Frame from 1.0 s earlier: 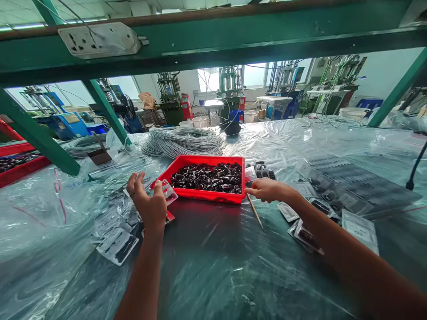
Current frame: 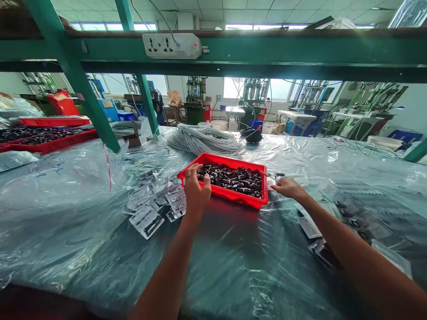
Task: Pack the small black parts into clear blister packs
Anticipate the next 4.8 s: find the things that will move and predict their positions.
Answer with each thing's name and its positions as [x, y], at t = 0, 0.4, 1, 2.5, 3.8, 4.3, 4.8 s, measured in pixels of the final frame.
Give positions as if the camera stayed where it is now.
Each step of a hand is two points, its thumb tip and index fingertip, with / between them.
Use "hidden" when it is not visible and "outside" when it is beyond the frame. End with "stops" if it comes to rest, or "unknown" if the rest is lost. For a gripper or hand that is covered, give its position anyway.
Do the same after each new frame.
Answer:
wooden stick: [297, 203] [301, 199] [305, 197] [299, 201] [295, 205] [303, 193] [293, 206]
clear blister pack with white card: [310, 227] [299, 221] [268, 234] [267, 234] [263, 235] [269, 227] [262, 203]
left hand: [206, 175]/[205, 166] [233, 188]/[237, 191] [274, 245]/[267, 223] [273, 245]/[265, 226] [275, 245]/[265, 229] [270, 240]/[262, 218] [265, 203]/[260, 200]
right hand: [271, 185]/[279, 192] [305, 209]/[311, 211] [281, 189]/[282, 213] [276, 190]/[276, 212] [270, 197]/[269, 214] [279, 194]/[283, 201] [273, 200]/[268, 190]

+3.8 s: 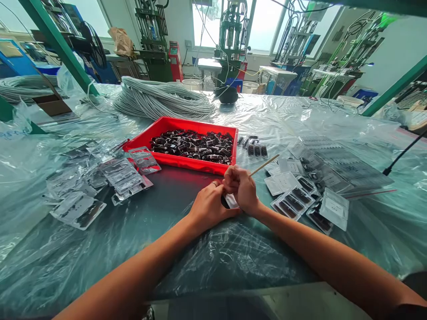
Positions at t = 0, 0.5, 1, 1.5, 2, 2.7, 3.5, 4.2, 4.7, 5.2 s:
wooden stick: [256, 171] [266, 155] [254, 171] [242, 187] [242, 187] [242, 187] [242, 187] [242, 187] [242, 187] hidden
clear blister pack with white card: [230, 201] [236, 193] [225, 171] [195, 156] [190, 149] [184, 148] [178, 146] [147, 136] [115, 138] [133, 150]
left hand: [239, 210]/[231, 196] [234, 206]/[228, 186] [223, 172]/[222, 169] [187, 155]/[184, 152] [177, 147]/[175, 149] [184, 152]/[184, 149] [189, 153]/[182, 142] [160, 141]/[152, 137] [121, 138]/[97, 122] [148, 143]/[146, 132]
right hand: [231, 164]/[231, 182] [242, 159]/[246, 167] [236, 167]/[232, 157] [184, 158]/[187, 151] [195, 151]/[191, 128] [184, 157]/[179, 143] [191, 156]/[185, 136] [204, 134]/[199, 118] [238, 170]/[241, 174] [254, 151]/[256, 147]

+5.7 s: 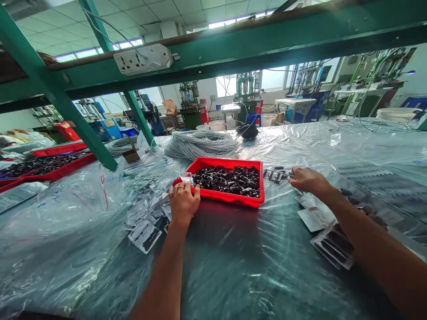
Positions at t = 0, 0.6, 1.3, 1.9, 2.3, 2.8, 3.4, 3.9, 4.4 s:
wooden stick: hidden [266, 203] [272, 193] [285, 191] [275, 201] [289, 195] [280, 198] [300, 190] [285, 204]
clear blister pack with white card: [185, 180] [170, 182] [183, 199] stops
clear blister pack with white card: [315, 218] [271, 223] [268, 243] [266, 235] [264, 240] [267, 235] [267, 236] [272, 231] [265, 235]
left hand: [197, 185]/[193, 181] [192, 187]/[182, 184] [266, 227]/[251, 210] [271, 247]/[264, 225] [271, 244]/[265, 228] [273, 244]/[264, 225] [276, 244]/[266, 227] [277, 251]/[260, 221] [275, 246]/[262, 226]

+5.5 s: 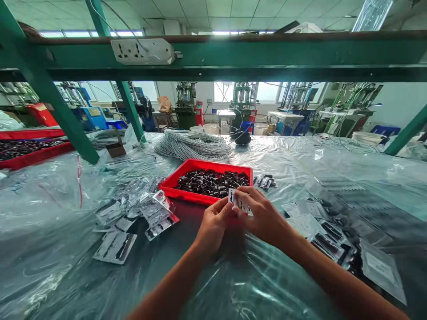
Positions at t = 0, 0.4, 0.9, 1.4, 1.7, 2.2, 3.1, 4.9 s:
clear blister pack with white card: [240, 201] [216, 187] [221, 188] [215, 188] [212, 188] [209, 188] [207, 186] [152, 188]
left hand: [235, 203]/[236, 197] [211, 192]/[208, 184] [216, 192]/[213, 185] [210, 187]/[207, 186] [217, 190]/[215, 186] [212, 190]/[209, 187] [208, 185]/[206, 184] [157, 182]/[146, 170]
right hand: [237, 206]/[231, 194] [208, 193]/[207, 184] [218, 193]/[216, 191] [216, 198]/[212, 179] [217, 195]/[209, 184] [212, 196]/[208, 188] [215, 196]/[213, 178] [262, 204]/[260, 202]

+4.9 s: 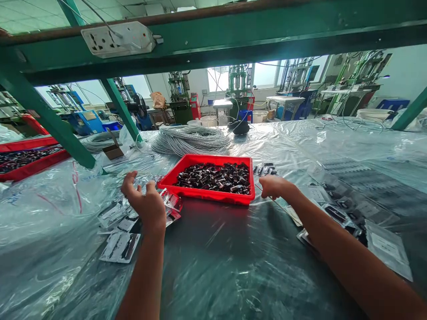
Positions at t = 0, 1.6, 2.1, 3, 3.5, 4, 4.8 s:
left hand: [152, 182]/[139, 171] [201, 187]/[204, 186] [247, 242]/[240, 223] [252, 237]/[243, 219] stops

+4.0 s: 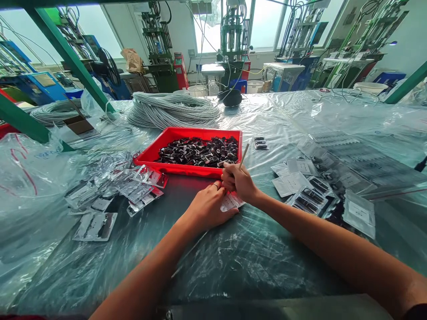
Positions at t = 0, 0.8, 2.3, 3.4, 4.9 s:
wooden stick: [240, 166] [242, 163] [261, 156] [252, 163] [244, 185]
clear blister pack with white card: [232, 202] [233, 200] [240, 199] [236, 195] [192, 156]
left hand: [235, 210]/[229, 195] [235, 210]/[227, 195] [239, 217]/[225, 196] [239, 206]/[228, 192] [181, 159]/[178, 157]
right hand: [221, 161]/[236, 177] [222, 158]/[236, 178] [236, 154]/[238, 167] [232, 162]/[243, 173] [205, 143]/[205, 136]

